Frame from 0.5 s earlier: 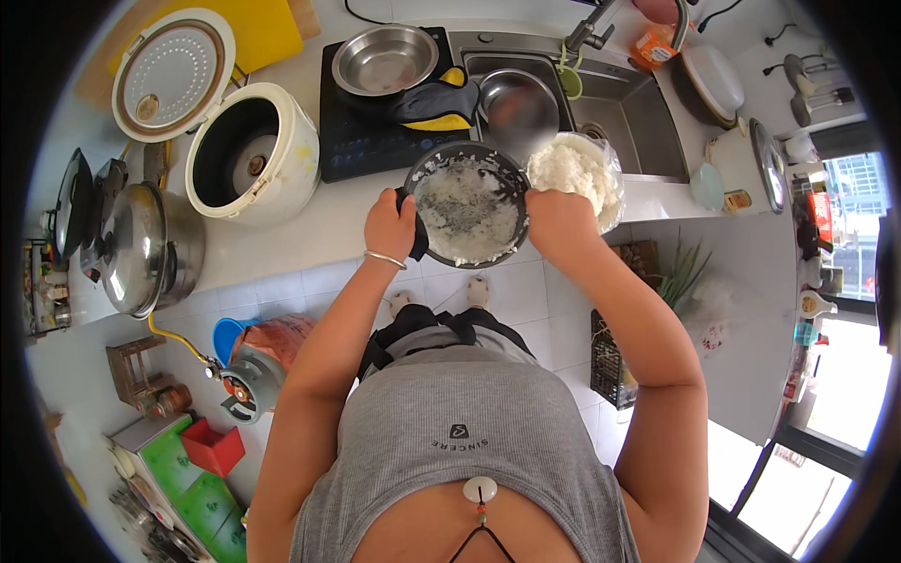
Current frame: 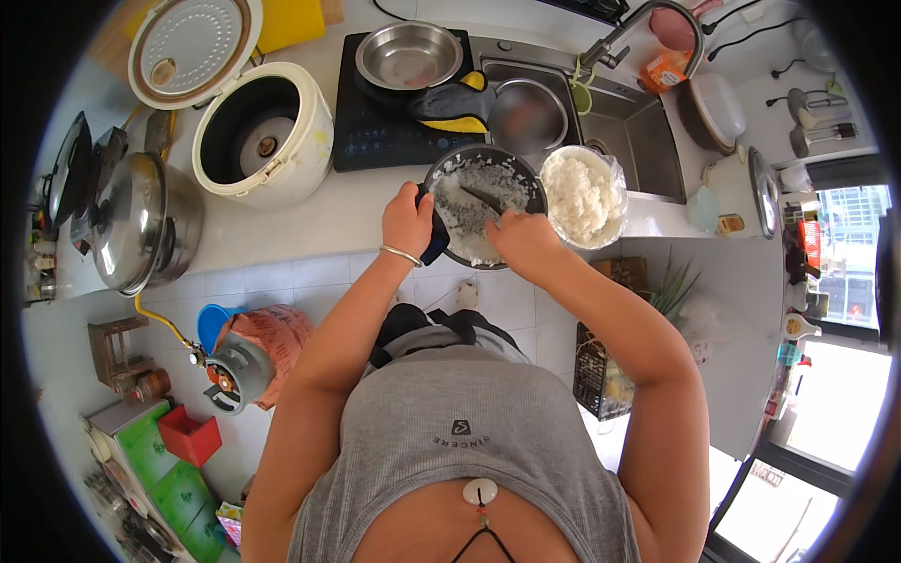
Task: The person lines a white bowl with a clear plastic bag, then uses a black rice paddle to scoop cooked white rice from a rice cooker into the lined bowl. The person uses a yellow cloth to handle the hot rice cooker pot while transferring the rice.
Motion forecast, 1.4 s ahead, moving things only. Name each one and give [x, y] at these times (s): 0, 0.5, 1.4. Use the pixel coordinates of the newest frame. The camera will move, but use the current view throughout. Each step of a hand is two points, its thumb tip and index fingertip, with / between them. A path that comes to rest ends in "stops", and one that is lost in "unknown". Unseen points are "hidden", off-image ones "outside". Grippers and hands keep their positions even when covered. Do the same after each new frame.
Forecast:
black rice paddle: [486, 201] [472, 176] [522, 209]
right hand: [510, 244]/[507, 232] [498, 209]/[498, 203] [538, 203]/[534, 199]

